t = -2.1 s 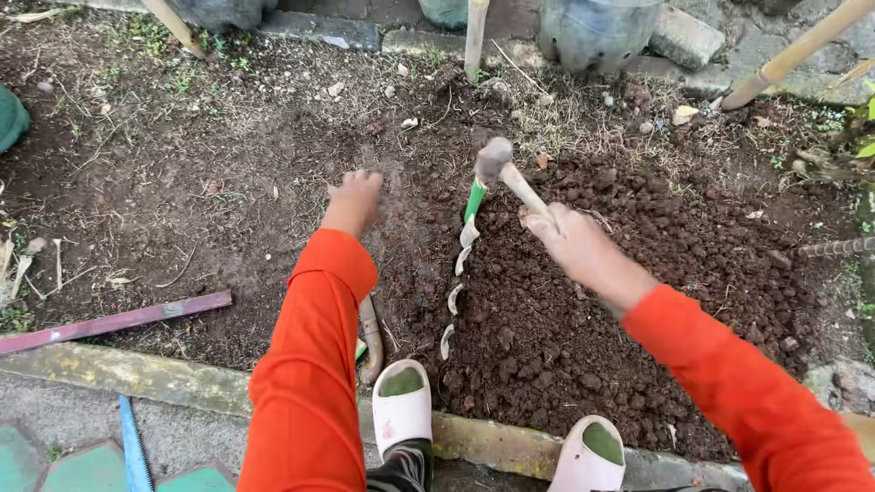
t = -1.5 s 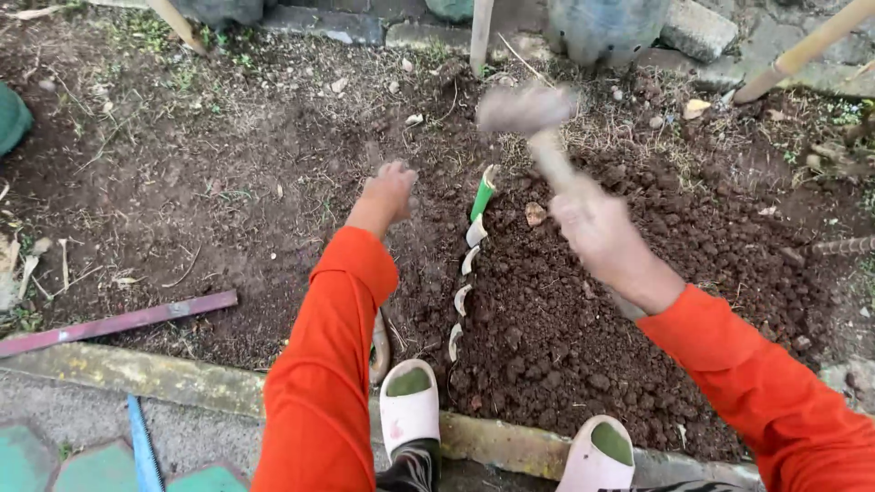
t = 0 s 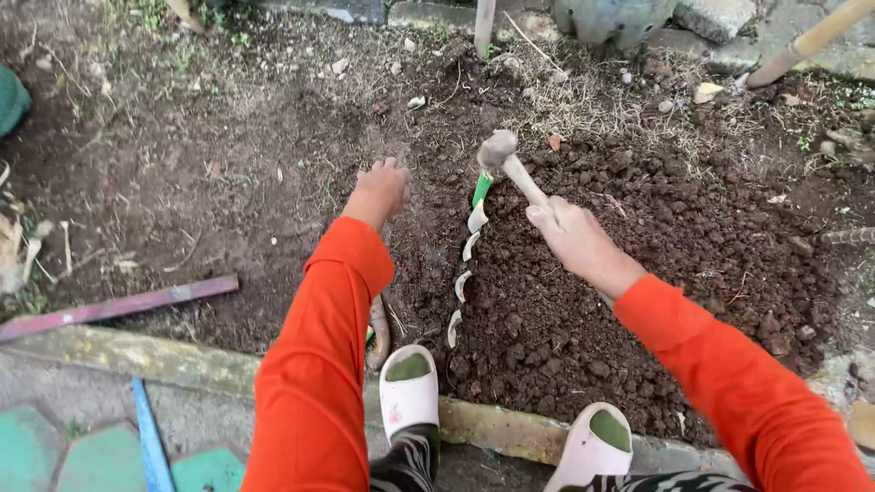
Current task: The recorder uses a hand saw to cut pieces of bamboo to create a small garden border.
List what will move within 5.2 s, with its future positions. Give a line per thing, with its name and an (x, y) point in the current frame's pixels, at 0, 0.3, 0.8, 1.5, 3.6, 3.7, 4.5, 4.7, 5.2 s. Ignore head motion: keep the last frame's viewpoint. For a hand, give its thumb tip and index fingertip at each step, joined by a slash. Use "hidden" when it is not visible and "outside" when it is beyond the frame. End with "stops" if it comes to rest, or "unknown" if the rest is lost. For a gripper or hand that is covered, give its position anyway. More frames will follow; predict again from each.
wooden-handled hammer: (533, 194) (563, 198) (529, 186) (526, 198) hidden hidden hidden hidden hidden
red painted bamboo strip: (98, 310) (98, 310) (98, 310) (98, 310) (98, 310) (91, 318) (20, 366) (41, 382) (140, 491)
left hand: (401, 198)/(402, 178) (397, 195)/(401, 180) (390, 206)/(399, 180) (396, 207)/(402, 187) (254, 298)/(247, 284) (253, 302)/(250, 297) (180, 387)/(180, 384) (182, 432)/(201, 428) outside
right hand: (536, 212)/(541, 230) (555, 188)/(557, 210) (532, 203)/(549, 218) (527, 215)/(533, 223) (568, 396)/(571, 387) (514, 393)/(518, 383) (401, 410)/(398, 397) (408, 426)/(402, 412) (421, 451)/(423, 431)

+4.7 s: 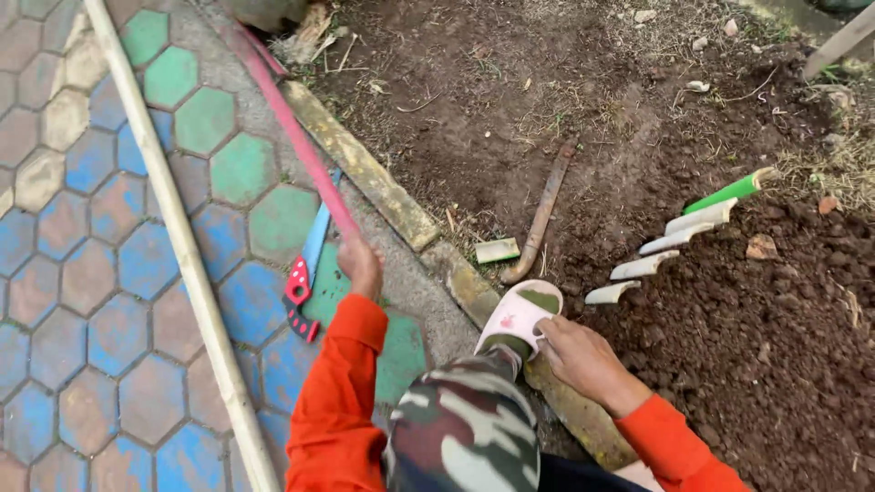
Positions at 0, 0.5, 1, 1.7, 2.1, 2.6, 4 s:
red painted bamboo strip: (294, 137) (323, 247) (406, 191) (435, 229) (429, 222) (429, 222) (472, 203)
hand saw with red handle and blue blade: (309, 256) (309, 256) (309, 256) (309, 256) (309, 256) (307, 261) (515, 307)
left hand: (354, 233)/(365, 240) (330, 407)/(339, 426) (326, 335)/(327, 331) (344, 337)/(329, 338) (303, 312)/(291, 305) (308, 296)/(298, 287) (408, 278)/(396, 273)
right hand: (541, 345)/(541, 332) (538, 372)/(545, 360) (556, 365)/(562, 354) (519, 295)/(528, 292) (490, 288)/(495, 286) (484, 310)/(488, 307) (512, 351)/(522, 326)

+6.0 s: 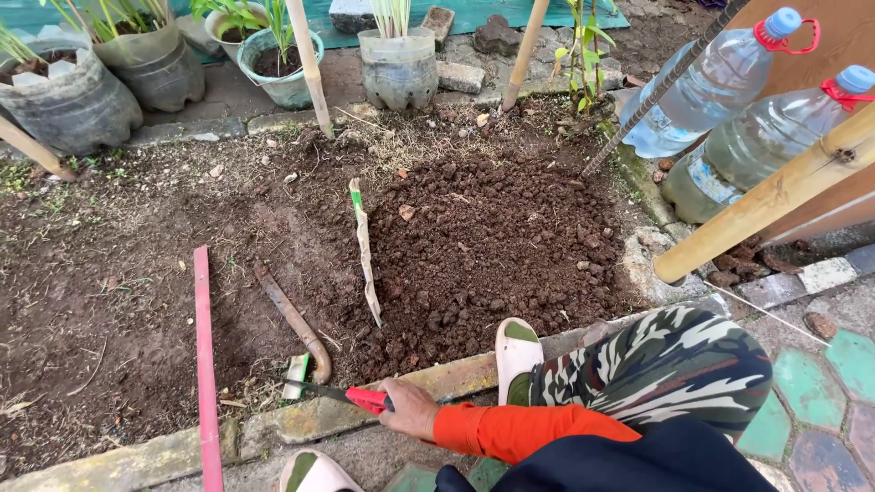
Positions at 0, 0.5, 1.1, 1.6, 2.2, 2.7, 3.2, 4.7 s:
red painted bamboo strip: hidden hidden (165, 403) (177, 470) (173, 445) stops
hand saw with red handle and blue blade: (344, 395) (349, 379) (316, 389) (241, 389) (234, 427) (243, 431) (216, 430) (196, 435)
right hand: (384, 416)/(387, 397) (376, 393)/(381, 391) (346, 410)/(342, 391) (293, 423)/(288, 397) (287, 444)/(288, 431) (297, 441)/(290, 424) (278, 433)/(280, 421) (257, 440)/(259, 426)

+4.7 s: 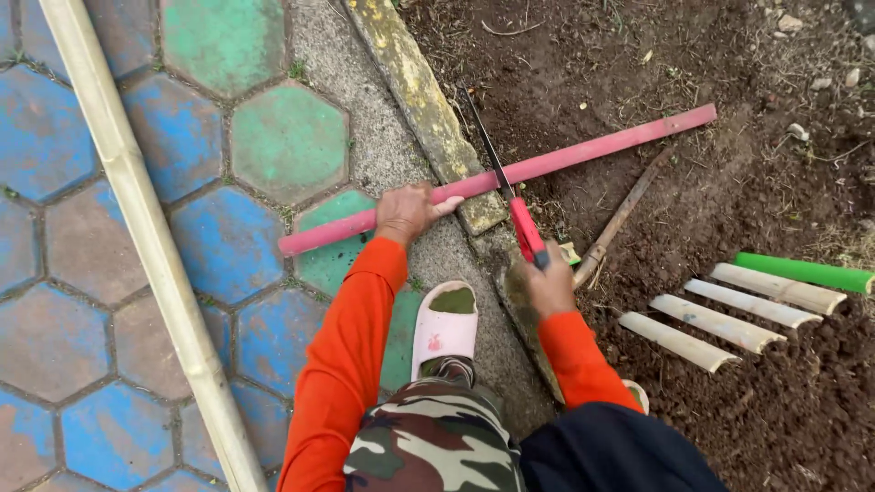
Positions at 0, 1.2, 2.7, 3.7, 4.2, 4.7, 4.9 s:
red painted bamboo strip: (498, 178) (514, 188) (517, 198) (504, 185) (510, 172) stops
hand saw with red handle and blue blade: (511, 198) (535, 224) (537, 237) (534, 239) (523, 192) (547, 248) (525, 194)
left hand: (463, 203)/(426, 202) (476, 216)/(439, 214) (480, 214)/(442, 215) (476, 207)/(436, 208) (476, 196)/(437, 203) stops
right hand: (524, 266)/(534, 259) (543, 295)/(554, 281) (543, 295)/(556, 286) (543, 304)/(557, 295) (542, 280)/(550, 271) (560, 308)/(566, 289) (541, 269)/(550, 264)

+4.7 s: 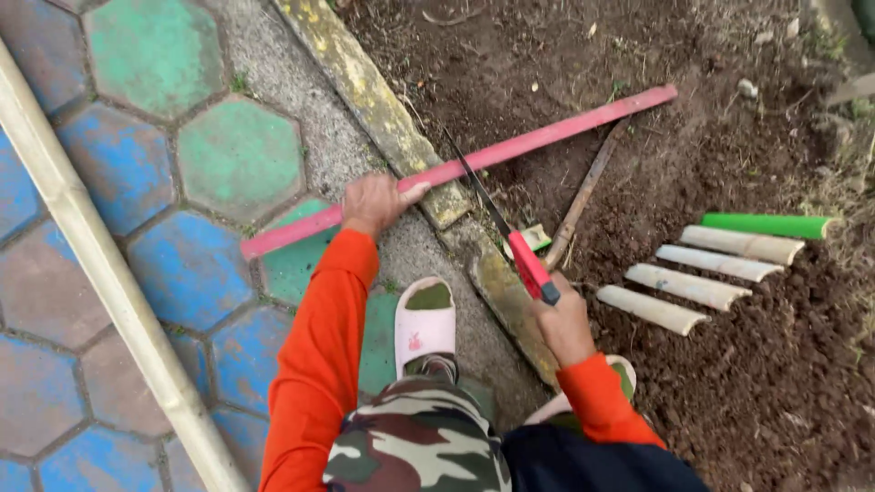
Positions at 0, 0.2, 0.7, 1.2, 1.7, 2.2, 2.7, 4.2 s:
red painted bamboo strip: (461, 165) (465, 163) (465, 168) (469, 159) (463, 159) (459, 169) (464, 161) (467, 141)
hand saw with red handle and blue blade: (507, 232) (481, 181) (498, 210) (497, 205) (478, 176) (499, 228) (484, 191) (548, 219)
right hand: (526, 291)/(531, 271) (505, 254)/(514, 248) (516, 264)/(519, 253) (517, 277)/(522, 263) (508, 255)/(513, 246) (513, 278)/(519, 268) (506, 257)/(513, 250) (548, 284)/(556, 271)

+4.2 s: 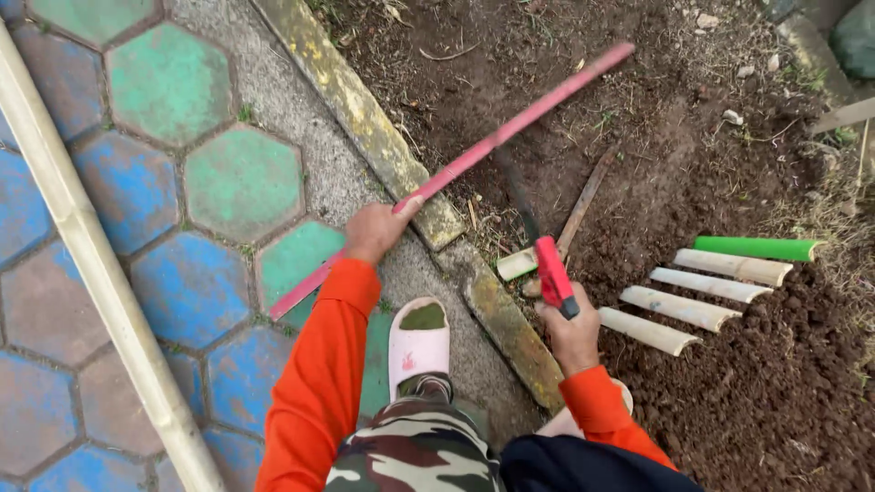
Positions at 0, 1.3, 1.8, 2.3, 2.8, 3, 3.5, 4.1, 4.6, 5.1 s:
red painted bamboo strip: (458, 165) (474, 419) (516, 442) (537, 444) (539, 456) (518, 480) (494, 481) (437, 195) stops
hand saw with red handle and blue blade: (537, 239) (545, 268) (545, 268) (545, 268) (545, 268) (545, 268) (545, 268) (545, 268) (544, 247) (542, 260)
left hand: (418, 198)/(390, 221) (340, 471)/(290, 469) (361, 486)/(313, 481) (382, 482)/(336, 474) (382, 487)/(335, 472) outside outside/(205, 486) (340, 285)/(333, 275) (369, 240)/(352, 227) (389, 228)/(355, 228)
right hand: (539, 302)/(546, 290) (537, 424)/(559, 381) (557, 450)/(590, 428) (573, 450)/(607, 431) (577, 448)/(624, 423) (575, 461)/(627, 448) (564, 468)/(606, 463) (539, 242)/(532, 217) (553, 321)/(562, 278) (546, 337)/(556, 311)

